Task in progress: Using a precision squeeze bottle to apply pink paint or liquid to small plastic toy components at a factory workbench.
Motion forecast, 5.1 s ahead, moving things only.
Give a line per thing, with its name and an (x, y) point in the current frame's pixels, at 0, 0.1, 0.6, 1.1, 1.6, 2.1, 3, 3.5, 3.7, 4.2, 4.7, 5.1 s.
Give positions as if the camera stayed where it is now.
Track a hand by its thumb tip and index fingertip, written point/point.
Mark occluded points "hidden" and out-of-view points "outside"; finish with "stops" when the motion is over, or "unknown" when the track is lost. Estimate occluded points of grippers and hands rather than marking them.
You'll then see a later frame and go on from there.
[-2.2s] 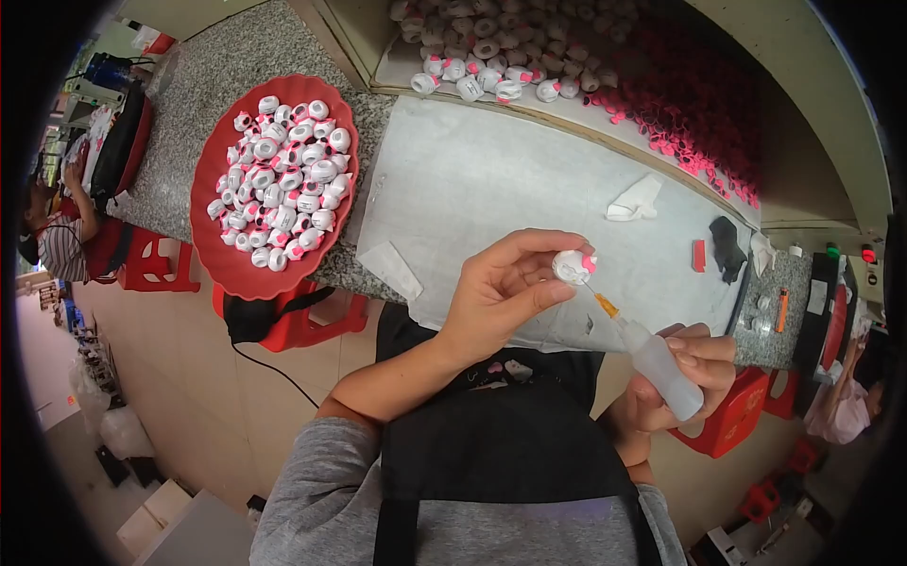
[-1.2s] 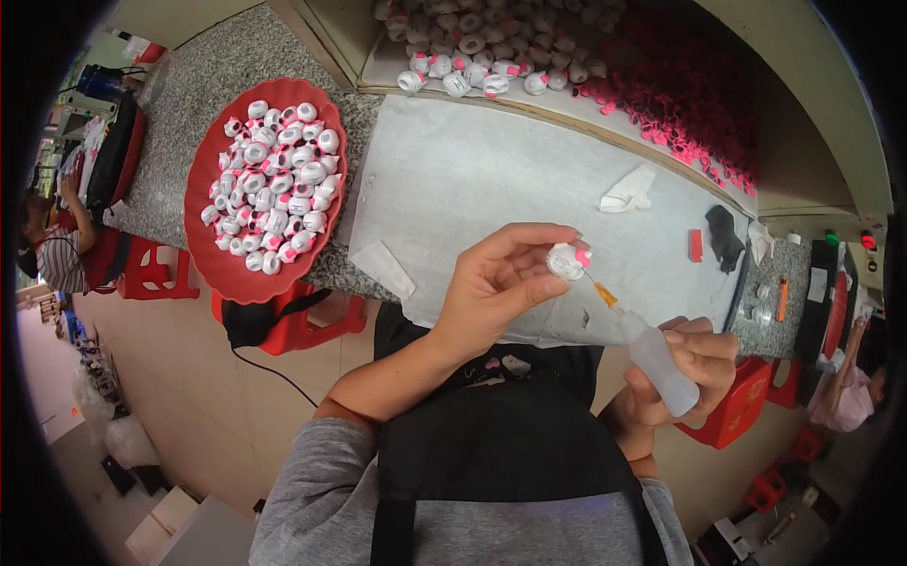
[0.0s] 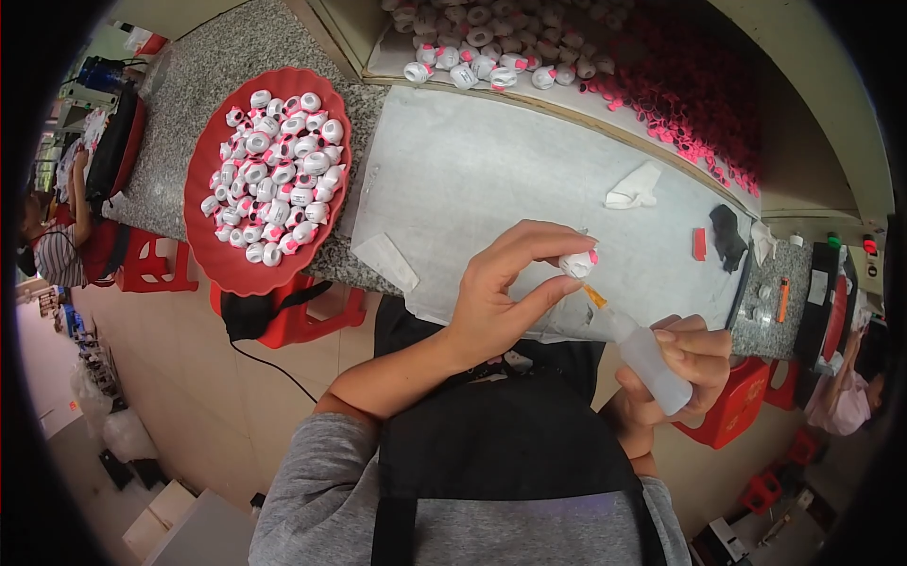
translucent squeeze bottle with needle tip: (652, 364) (653, 365) (686, 285) (603, 88) (625, 97) (657, 167) (648, 291) (641, 290) (630, 295) stops
white toy head with pink bow: (578, 262) (576, 260) (499, 200) (439, 198) (499, 202) (521, 207) (580, 260) (577, 261) (580, 266) (583, 284) (581, 273) (583, 270)
pink toy sunglasses: hidden hidden hidden hidden (598, 89) (609, 157) (584, 281) (576, 275) (579, 281) (585, 296) (584, 284) (584, 281)
left hand: (569, 286)/(582, 248) (567, 283)/(582, 244) (503, 228)/(489, 175) (447, 225)/(426, 177) (501, 228)/(489, 178) (519, 232)/(508, 181) (565, 275)/(588, 250) (571, 281)/(581, 240) (566, 287)/(584, 245) (568, 300)/(584, 271) (562, 289)/(580, 254) (567, 287)/(585, 252)
right hand: (612, 373)/(676, 351) (607, 374)/(668, 352) (657, 284)/(696, 266) (582, 93)/(608, 93) (607, 96)/(629, 97) (616, 165)/(614, 150) (599, 287)/(609, 278) (590, 283)/(609, 265) (580, 301)/(604, 250) (578, 306)/(589, 269) (580, 293)/(588, 252) (582, 290)/(590, 250)

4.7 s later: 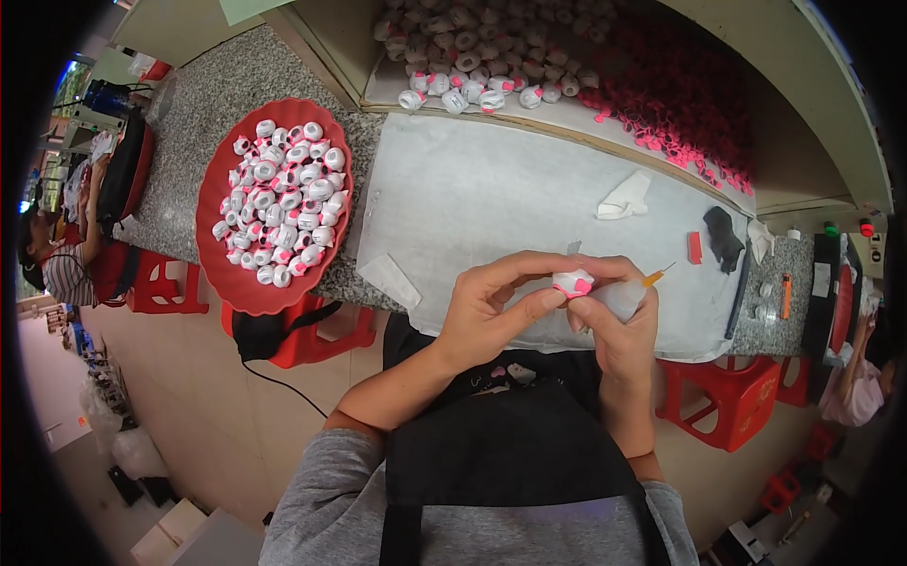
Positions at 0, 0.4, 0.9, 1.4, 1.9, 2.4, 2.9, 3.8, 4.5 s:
translucent squeeze bottle with needle tip: (622, 296) (622, 295) (620, 291) (616, 292) (642, 228) (602, 297) (693, 295) (663, 287) (679, 325)
white toy head with pink bow: (572, 283) (574, 280) (571, 277) (567, 283) (526, 246) (533, 258) (418, 224) hidden hidden
white toy head with pink bow: hidden hidden hidden hidden hidden hidden hidden (544, 142) (555, 259)
pink toy sunglasses: (575, 294) (575, 291) (572, 289) (569, 294) (535, 258) (475, 245) (412, 232) hidden hidden
crumpled white tissue: (624, 198) (624, 198) (624, 198) (624, 198) (624, 198) (556, 250) (637, 256) (617, 247) (617, 247)
left hand: (555, 300)/(570, 265) (559, 298)/(574, 263) (556, 295)/(569, 260) (555, 299)/(569, 270) (523, 261)/(525, 233) (534, 275)/(526, 242) (419, 236)/(417, 206) (547, 143)/(557, 132) (548, 282)/(555, 246)
right hand: (572, 302)/(578, 264) (575, 300)/(580, 261) (571, 296)/(576, 260) (572, 302)/(573, 262) (620, 221)/(626, 198) (568, 275)/(572, 260) (656, 275)/(664, 257) (660, 302)/(671, 264) (685, 336)/(712, 306)

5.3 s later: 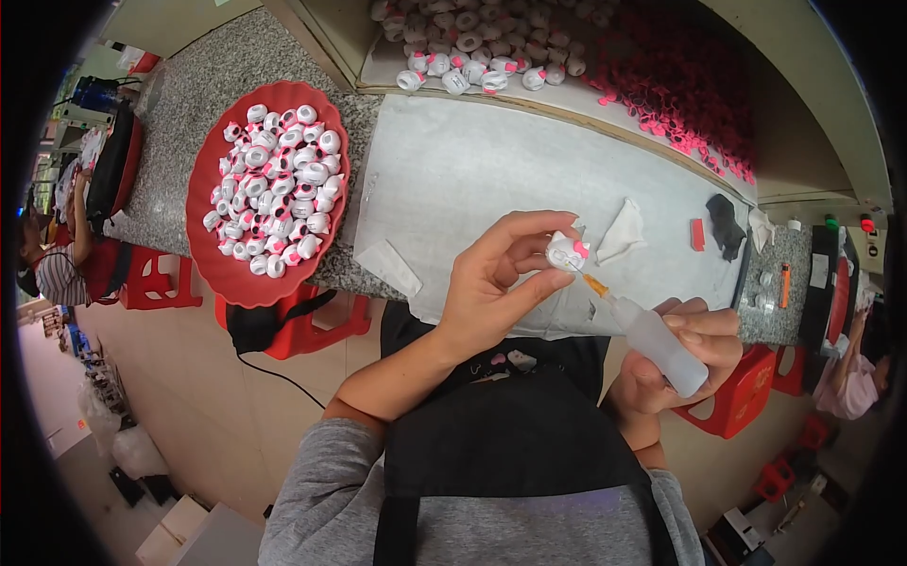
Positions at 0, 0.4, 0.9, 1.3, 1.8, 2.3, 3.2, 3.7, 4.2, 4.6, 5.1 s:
translucent squeeze bottle with needle tip: (662, 348) (662, 353) (657, 354) (651, 358) (677, 328) (620, 111) (629, 257) (626, 276) (623, 287) stops
white toy head with pink bow: (567, 252) (565, 253) (570, 257) (574, 261) (551, 243) (472, 201) (556, 237) (563, 261) (578, 285) stops
pink toy sunglasses: hidden hidden hidden hidden hidden hidden (562, 256) (566, 273) (579, 297) stops
left hand: (565, 280)/(566, 216) (562, 279)/(559, 214) (567, 284)/(564, 217) (565, 283)/(566, 232) (546, 263)/(542, 216) (485, 226)/(462, 181) (547, 252)/(555, 218) (557, 281)/(560, 243) (561, 300)/(571, 271) (560, 304)/(570, 275) (560, 300)/(573, 263)
right hand: (614, 371)/(686, 339) (626, 373)/(686, 344) (623, 373)/(682, 343) (619, 377)/(676, 347) (648, 328)/(701, 316) (614, 116)/(628, 100) (580, 261)/(590, 253) (574, 283)/(599, 249) (572, 303)/(582, 263) (575, 307)/(581, 266) (575, 297)/(578, 255)

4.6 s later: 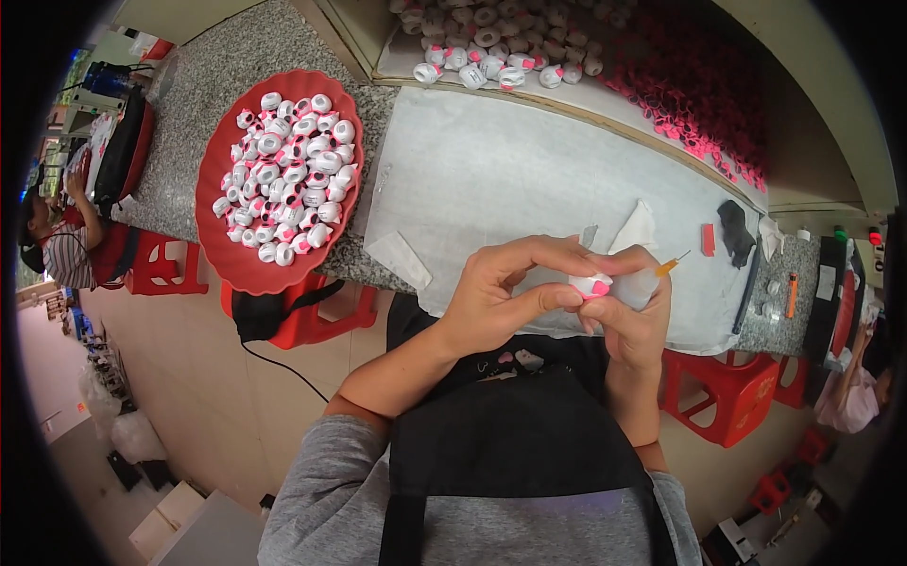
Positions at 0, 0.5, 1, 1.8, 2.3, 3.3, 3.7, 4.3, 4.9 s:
translucent squeeze bottle with needle tip: (636, 287) (637, 288) (634, 279) (655, 282) (677, 288) (667, 363) stops
white toy head with pink bow: hidden hidden hidden hidden (580, 182) (577, 255) (579, 256) stops
left hand: (572, 301)/(583, 273) (572, 298)/(586, 261) (576, 293)/(585, 266) (594, 61)/(603, 46) (580, 204)/(586, 161) (575, 283)/(577, 225) unknown
right hand: (587, 305)/(594, 264) (587, 295)/(591, 253) (593, 292)/(592, 258) (644, 287)/(648, 229) (673, 305)/(683, 265) (629, 384)/(690, 350) (630, 385)/(687, 352) (623, 375)/(688, 355) (622, 377)/(681, 352)

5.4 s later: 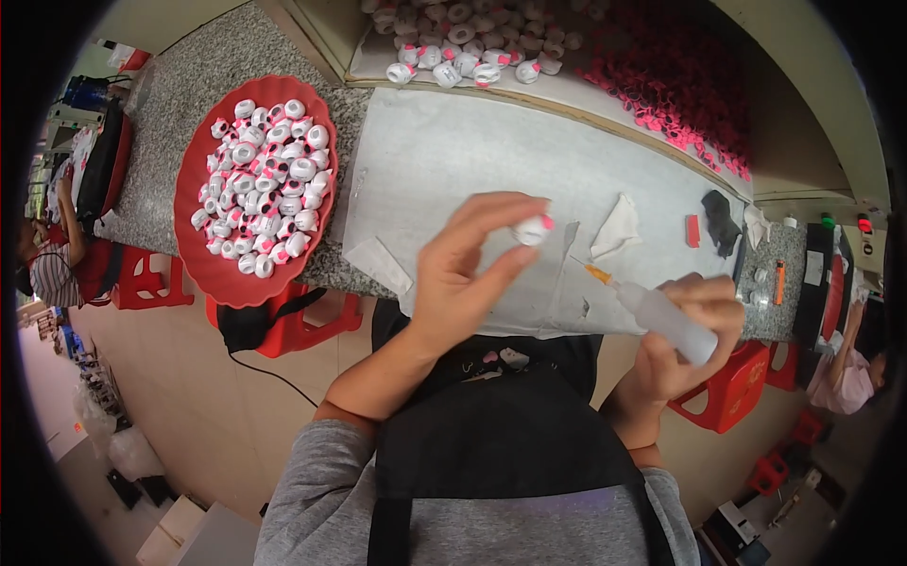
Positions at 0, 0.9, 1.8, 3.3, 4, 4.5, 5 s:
translucent squeeze bottle with needle tip: (670, 323) (624, 185) (638, 270) (615, 282) (596, 249) (659, 280) (688, 293)
white toy head with pink bow: (533, 229) (531, 204) (572, 248) (565, 273) hidden hidden hidden
pink toy sunglasses: hidden (565, 181) (572, 264) (567, 284) hidden hidden hidden
left hand: (532, 257)/(540, 209) (524, 231)/(522, 174) (558, 270)/(573, 235) (549, 291)/(563, 255) (362, 179)/(328, 139) (580, 42)/(589, 23) (560, 248)/(567, 213)
right hand: (637, 336)/(690, 307) (586, 176)/(585, 173) (590, 268)/(597, 265) (564, 291)/(571, 253) (558, 258)/(557, 207) (642, 286)/(648, 244) (682, 310)/(692, 266)

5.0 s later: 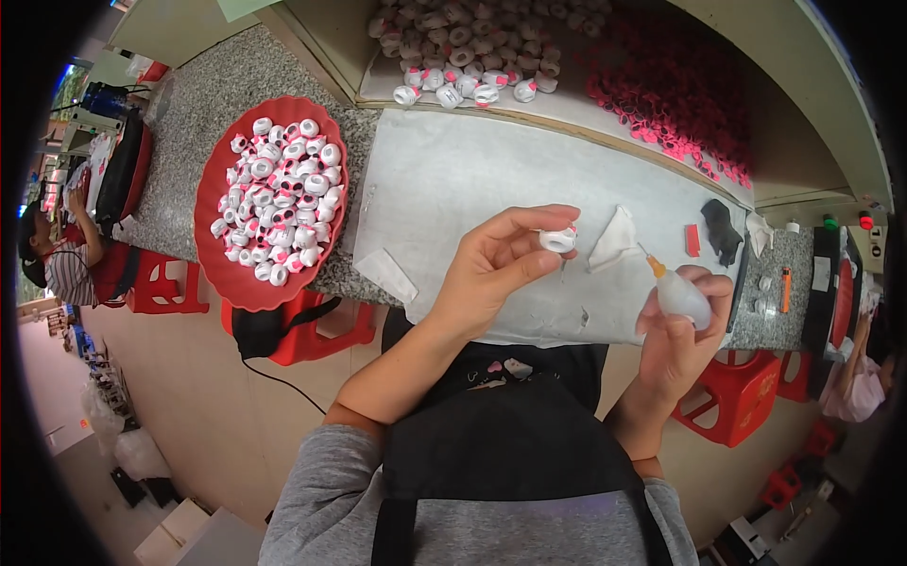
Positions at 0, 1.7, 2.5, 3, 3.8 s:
translucent squeeze bottle with needle tip: (682, 299) (641, 369) (635, 365) (631, 363) (669, 247)
white toy head with pink bow: (557, 239) hidden (549, 260) (553, 266) (472, 209)
right hand: (674, 315)/(686, 272) (601, 380)/(660, 359) (593, 378)/(654, 356) (591, 375)/(653, 353) (646, 242)/(671, 224)

